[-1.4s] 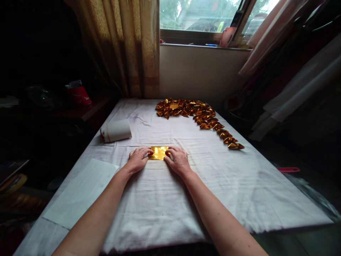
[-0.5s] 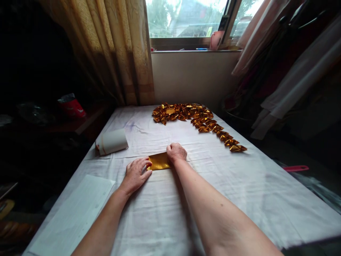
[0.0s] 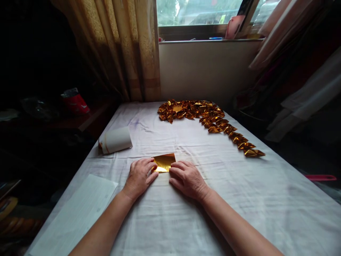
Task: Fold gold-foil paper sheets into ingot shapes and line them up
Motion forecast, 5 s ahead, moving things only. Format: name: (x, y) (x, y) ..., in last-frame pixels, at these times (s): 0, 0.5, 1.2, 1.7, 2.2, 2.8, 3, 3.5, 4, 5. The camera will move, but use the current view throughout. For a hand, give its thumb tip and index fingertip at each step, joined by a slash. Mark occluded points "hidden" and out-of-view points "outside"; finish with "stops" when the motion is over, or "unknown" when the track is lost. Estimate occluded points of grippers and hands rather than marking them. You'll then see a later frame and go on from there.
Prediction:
left hand: (156, 172)/(157, 167) (158, 168)/(156, 171) (156, 167)/(154, 170) (157, 167)/(157, 167) (170, 184)/(172, 171) (171, 184)/(171, 172) (170, 184)/(171, 172) (170, 184)/(172, 171) (171, 184)/(172, 172) (160, 179)/(160, 168)
right hand: (171, 178)/(168, 172) (172, 171)/(169, 169) (173, 165)/(175, 169) (173, 166)/(175, 169) (174, 165)/(175, 169) (174, 166)/(175, 168) (173, 166)/(175, 169) (177, 167)/(174, 168) (173, 182)/(169, 169) (171, 184)/(169, 169)

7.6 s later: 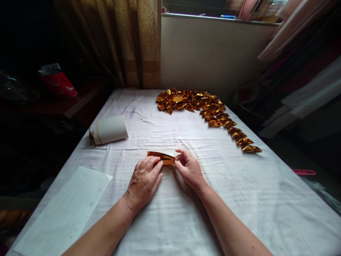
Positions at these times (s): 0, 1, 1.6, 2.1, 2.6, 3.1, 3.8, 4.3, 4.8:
gold foil paper sheet: (163, 158) (167, 159) (166, 162) (164, 167) (163, 164) stops
left hand: (161, 174)/(164, 163) (154, 165)/(159, 163) (149, 164)/(159, 162) (157, 178)/(161, 175) (157, 175)/(157, 176) (158, 172)/(154, 175) (158, 172)/(156, 168) (157, 172)/(156, 172) (160, 172)/(158, 171)
right hand: (176, 162)/(174, 153) (175, 160)/(175, 146) (177, 161)/(169, 160) (172, 173)/(167, 173) (174, 170)/(172, 170) (174, 167)/(175, 167) (175, 165)/(174, 161) (177, 166)/(181, 155) (178, 165)/(181, 156)

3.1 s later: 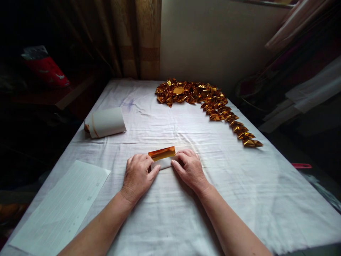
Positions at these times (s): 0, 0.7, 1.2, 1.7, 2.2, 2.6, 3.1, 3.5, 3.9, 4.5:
left hand: (158, 166)/(153, 169) (157, 166)/(155, 162) (157, 165)/(155, 165) (159, 165)/(157, 165) (154, 168)/(152, 160) (153, 169)/(153, 167) (154, 166)/(151, 164) (151, 163)/(146, 145) (166, 180)/(166, 162) (160, 175)/(162, 163)
right hand: (174, 161)/(174, 161) (175, 159)/(174, 154) (177, 159)/(181, 149) (177, 159)/(181, 149) (177, 159)/(180, 148) (176, 162)/(179, 148) (176, 164)/(173, 161) (178, 155)/(176, 151) (178, 150)/(177, 142) (176, 166)/(171, 163)

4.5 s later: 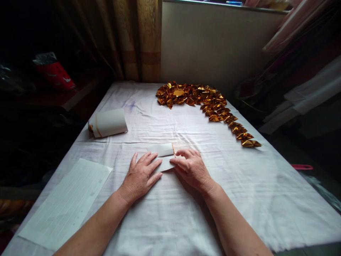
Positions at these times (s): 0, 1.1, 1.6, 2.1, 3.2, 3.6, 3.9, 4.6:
left hand: (159, 173)/(162, 162) (156, 166)/(159, 159) (157, 169)/(159, 160) (157, 169)/(160, 160) (156, 181)/(158, 166) (149, 183)/(152, 167) (148, 182)/(152, 166) (156, 174)/(159, 163)
right hand: (176, 164)/(170, 162) (170, 156)/(171, 158) (170, 156)/(171, 157) (166, 157)/(169, 158) (172, 157)/(170, 156) (174, 156)/(169, 157) (179, 155)/(171, 154) (181, 166)/(180, 152)

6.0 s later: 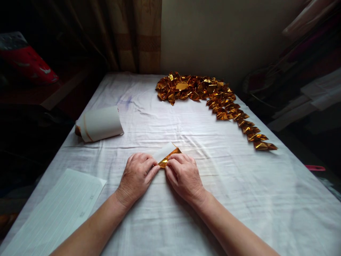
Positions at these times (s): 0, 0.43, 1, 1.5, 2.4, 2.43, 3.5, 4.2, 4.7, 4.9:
gold foil paper sheet: (166, 155) (165, 154) (165, 154) (164, 155) (169, 156) (170, 156) (162, 163) (162, 160) stops
left hand: (158, 166)/(157, 168) (157, 164)/(155, 167) (157, 164)/(154, 166) (156, 164)/(154, 166) (166, 170)/(165, 166) (167, 169)/(164, 166) (161, 169)/(153, 166) (163, 169)/(154, 166) stops
right hand: (166, 165)/(166, 167) (164, 163)/(167, 166) (164, 162)/(168, 165) (168, 166)/(167, 166) (184, 162)/(173, 159) (184, 162)/(173, 159) (170, 174)/(168, 175) (171, 166)/(173, 170) stops

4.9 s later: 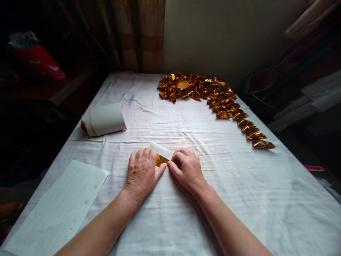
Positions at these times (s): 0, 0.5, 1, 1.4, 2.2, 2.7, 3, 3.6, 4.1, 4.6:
left hand: (163, 163)/(155, 159) (162, 163)/(155, 159) (160, 163)/(154, 157) (151, 164)/(154, 158) (154, 162)/(154, 159) (152, 162)/(153, 162) (154, 161)/(152, 163) stops
right hand: (170, 161)/(172, 164) (175, 159)/(171, 160) (169, 164)/(165, 163) (165, 167)/(164, 164) (167, 166)/(167, 162) (170, 162)/(169, 161) (169, 158)/(171, 162) (169, 154)/(171, 155) (166, 160)/(161, 150) (167, 168)/(167, 152)

